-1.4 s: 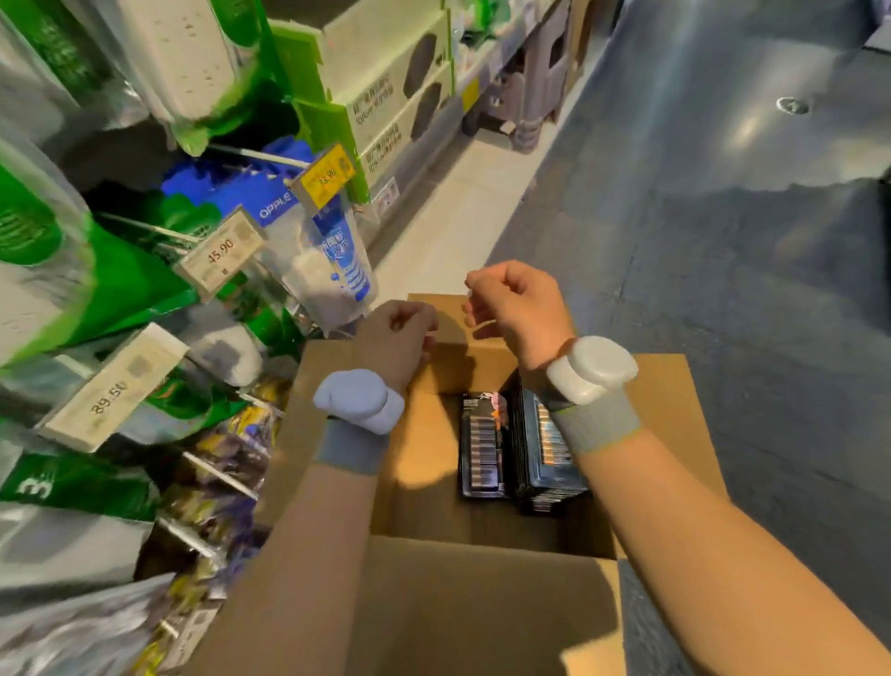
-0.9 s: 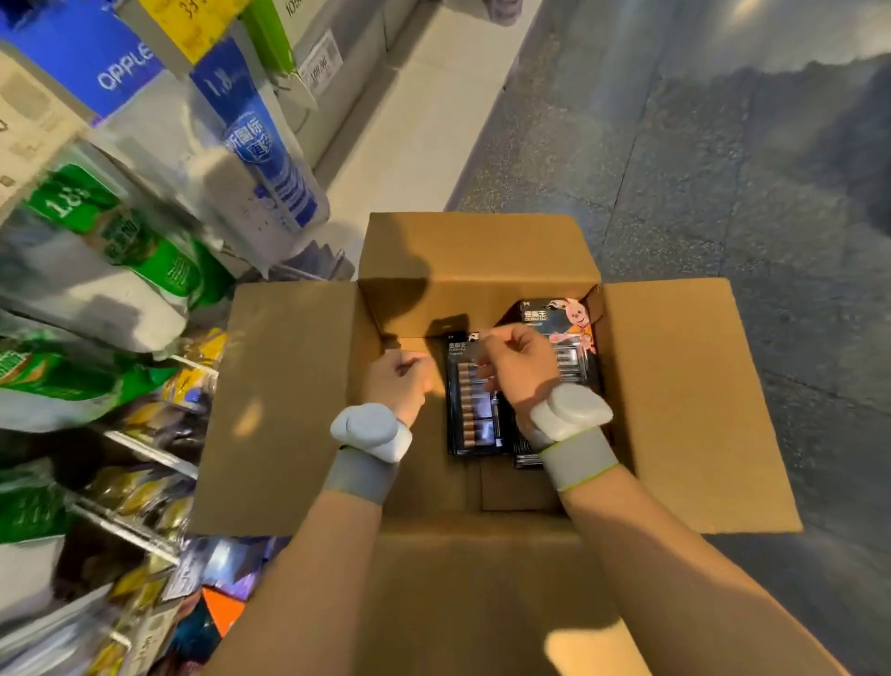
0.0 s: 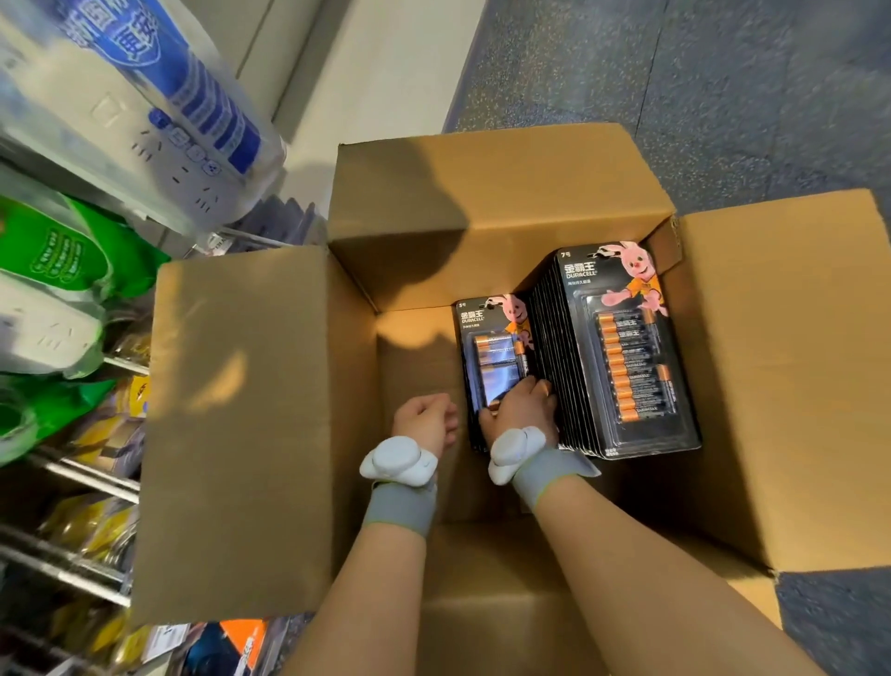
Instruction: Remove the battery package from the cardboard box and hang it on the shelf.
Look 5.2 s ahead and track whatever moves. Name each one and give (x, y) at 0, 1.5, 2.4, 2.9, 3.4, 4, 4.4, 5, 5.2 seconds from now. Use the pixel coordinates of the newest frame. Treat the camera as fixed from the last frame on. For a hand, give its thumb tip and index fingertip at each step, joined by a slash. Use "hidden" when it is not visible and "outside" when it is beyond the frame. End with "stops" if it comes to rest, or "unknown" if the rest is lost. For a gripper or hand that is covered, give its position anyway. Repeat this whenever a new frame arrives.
Duracell AA battery pack: (497, 371) (413, 398) (414, 400) (404, 398) hidden hidden hidden hidden hidden
Duracell AA battery pack: hidden (496, 375) (493, 377) (445, 416) (418, 424) (420, 425) stops
left hand: (443, 398)/(449, 399) (437, 390)/(427, 388) (432, 403)/(432, 403) (425, 372)/(441, 408) (443, 411)/(426, 406) (443, 413)/(428, 406) (443, 411)/(428, 405) (450, 414)/(430, 409) (450, 418)/(429, 413)
right hand: (482, 405)/(531, 378) (488, 418)/(517, 405) (468, 402)/(514, 399) (436, 451)/(467, 425) (474, 416)/(486, 422) (481, 410)/(523, 397) (471, 407)/(518, 390) (472, 409)/(529, 388) (471, 415)/(529, 392)

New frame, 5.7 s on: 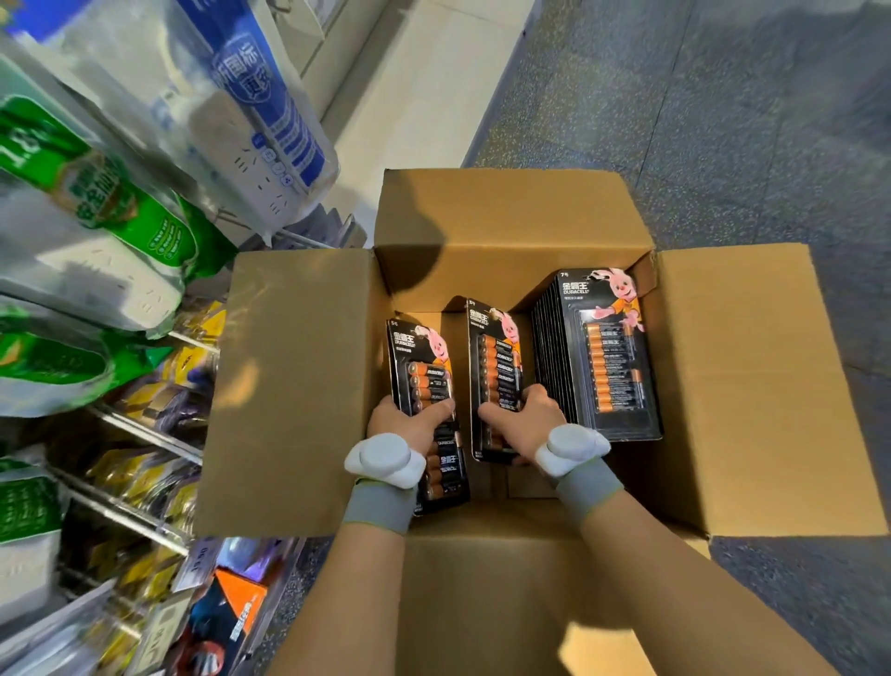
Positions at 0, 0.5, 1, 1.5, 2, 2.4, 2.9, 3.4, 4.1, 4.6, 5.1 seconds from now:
Duracell AA battery pack: (426, 415) (406, 390) hidden hidden hidden hidden hidden hidden hidden hidden hidden
Duracell AA battery pack: (496, 381) (461, 396) (464, 409) (432, 452) (260, 582) outside hidden hidden hidden hidden hidden
left hand: (453, 400)/(431, 399) (421, 352)/(449, 380) (400, 357)/(461, 391) (337, 403)/(438, 399) (83, 557)/(246, 504) outside unknown
right hand: (470, 408)/(512, 399) (439, 454)/(490, 402) (473, 396)/(512, 393) (405, 437)/(438, 375) (141, 609)/(244, 456) unknown

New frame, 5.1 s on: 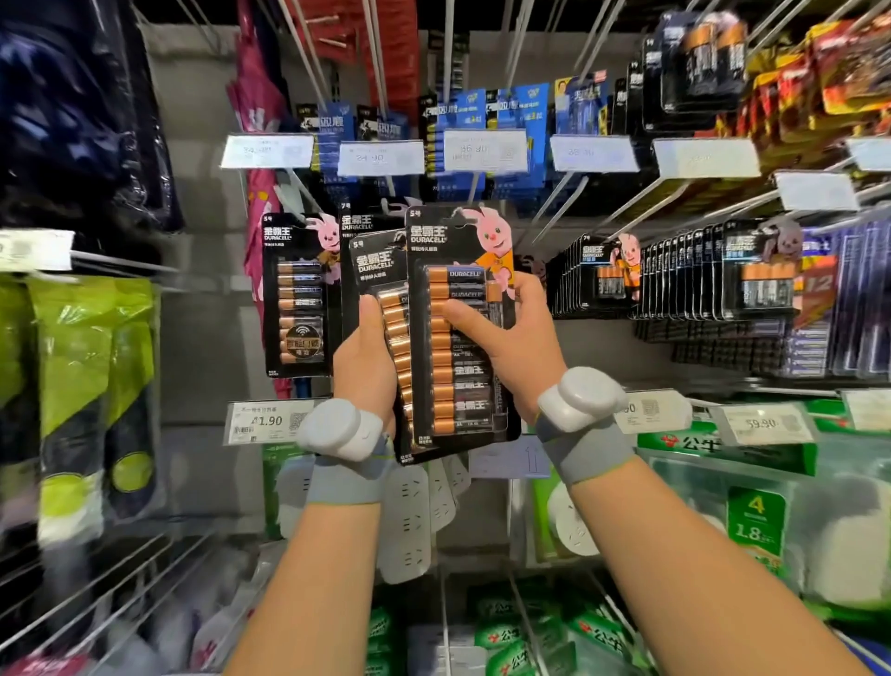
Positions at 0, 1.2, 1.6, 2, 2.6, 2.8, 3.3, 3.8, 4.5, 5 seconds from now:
Duracell AA battery pack: hidden hidden hidden hidden hidden hidden (393, 339) (389, 343) (394, 341) (369, 330)
Duracell AA battery pack: (391, 342) (375, 339) (378, 341) (383, 343) (400, 340) (413, 339) (450, 346) (451, 352) (459, 325) (485, 283)
Duracell AA battery pack: (462, 326) (477, 307) (477, 315) (471, 314) (471, 310) (471, 310) hidden hidden hidden hidden
left hand: (370, 290)/(412, 327) (312, 290)/(352, 329) (315, 291)/(360, 332) (319, 292)/(364, 326) (341, 289)/(379, 333) (357, 288)/(397, 326) (401, 286)/(425, 338) (371, 326)/(405, 340) (353, 317)/(377, 341) (302, 309)/(338, 339)
right hand: (445, 307)/(484, 280) (465, 281)/(497, 267) (469, 283)/(499, 278) (462, 291)/(506, 278) (475, 274)/(494, 277) (402, 305)/(440, 283) (428, 337)/(470, 311) (435, 344)/(471, 320) (445, 311)/(480, 293) (464, 260)/(503, 256)

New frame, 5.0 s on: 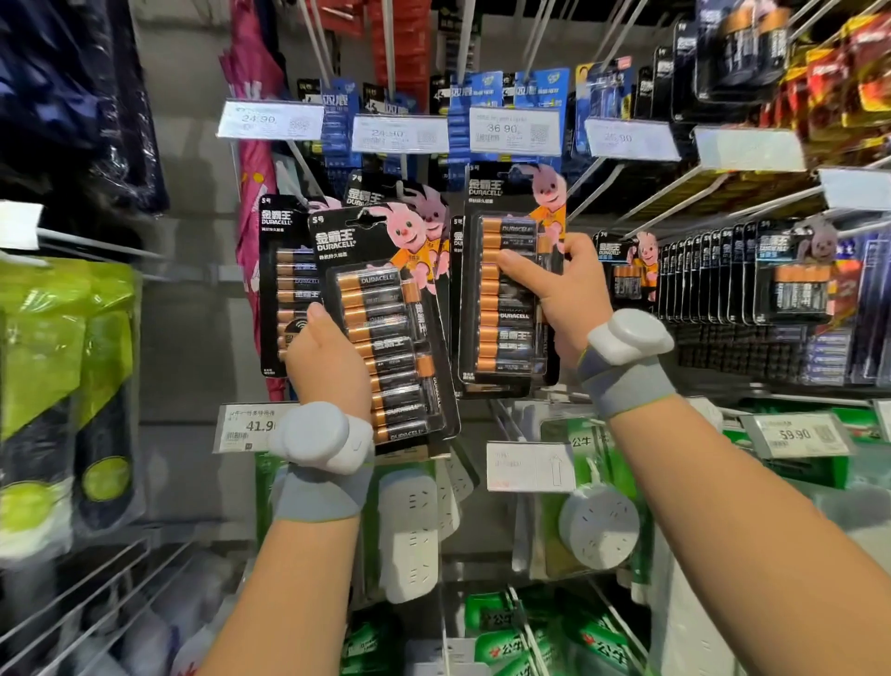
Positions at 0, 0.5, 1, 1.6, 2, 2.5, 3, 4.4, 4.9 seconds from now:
Duracell AA battery pack: (383, 328) (392, 333) (396, 333) (393, 333) (431, 326) (515, 308) (517, 288) (499, 313) (498, 313)
Duracell AA battery pack: (511, 279) (513, 288) (507, 310) (496, 306) (516, 302) hidden hidden hidden hidden
left hand: (308, 302)/(349, 337) (315, 305)/(356, 339) (323, 305)/(360, 335) (322, 303)/(366, 333) (366, 295)/(409, 330) (451, 276)/(463, 279) (446, 296)/(453, 288) (448, 317)/(456, 305) (512, 341)/(523, 340)
right hand: (490, 252)/(529, 250) (501, 278)/(524, 259) (487, 294)/(517, 282) (485, 299)/(537, 266) (507, 298)/(485, 290) (507, 301)/(555, 255) (505, 277)/(551, 236) (498, 312)/(538, 285) (579, 331)/(581, 325)

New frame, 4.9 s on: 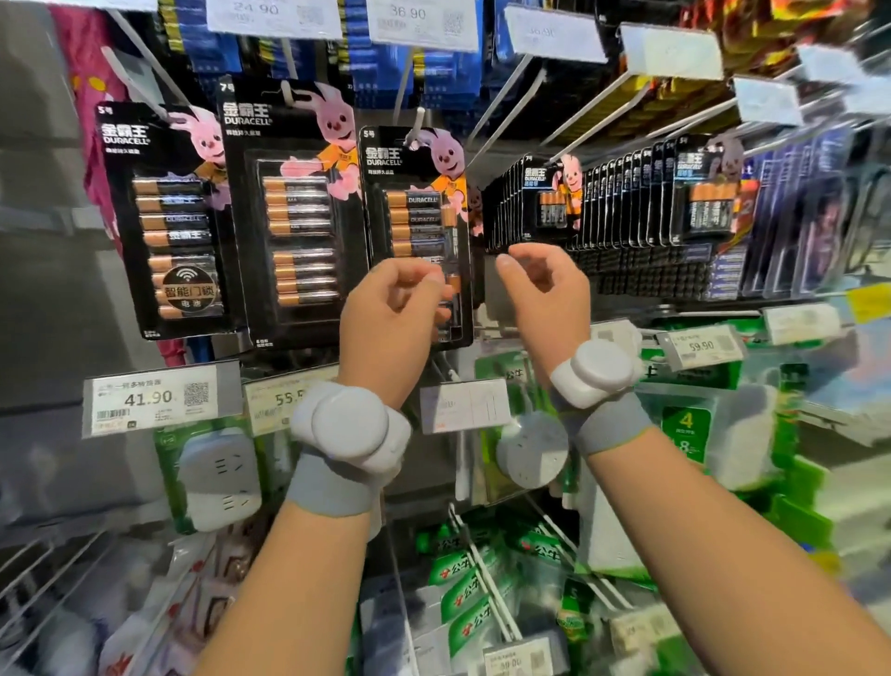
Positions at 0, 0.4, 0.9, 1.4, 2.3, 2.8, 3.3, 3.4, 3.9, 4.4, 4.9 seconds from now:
left hand: (436, 273)/(447, 271) (553, 315)/(567, 317) (836, 394)/(860, 405) outside outside outside outside outside outside outside outside
right hand: (505, 259)/(508, 252) (628, 297)/(623, 305) outside outside outside outside outside outside outside outside outside

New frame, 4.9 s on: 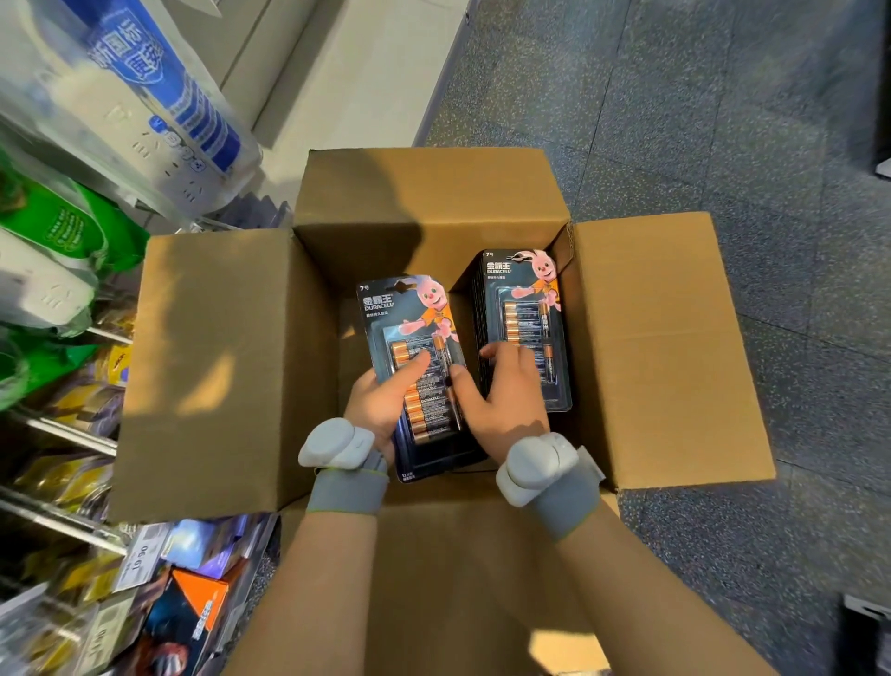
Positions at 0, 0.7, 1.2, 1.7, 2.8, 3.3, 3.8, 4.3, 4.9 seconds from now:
Duracell AAA battery pack: (528, 332) (524, 329) (525, 322) (498, 349) (434, 378) (427, 378) (433, 386) (443, 375) hidden
Duracell AAA battery pack: hidden hidden hidden hidden (524, 330) (524, 330) (525, 328) (507, 352) (461, 378)
left hand: (429, 362)/(431, 359) (432, 363)/(433, 358) (445, 367)/(444, 364) (427, 346)/(443, 368) (426, 354)/(438, 351) (418, 352)/(428, 354) (431, 356)/(431, 361) (452, 344)/(462, 352) (433, 331)/(459, 342)
right hand: (449, 368)/(475, 354) (486, 341)/(555, 303) (485, 344)/(549, 311) (457, 370)/(512, 319) (487, 340)/(514, 330) (504, 341)/(544, 305) (517, 337)/(539, 306) (492, 357)/(495, 330) (468, 346)/(496, 332)

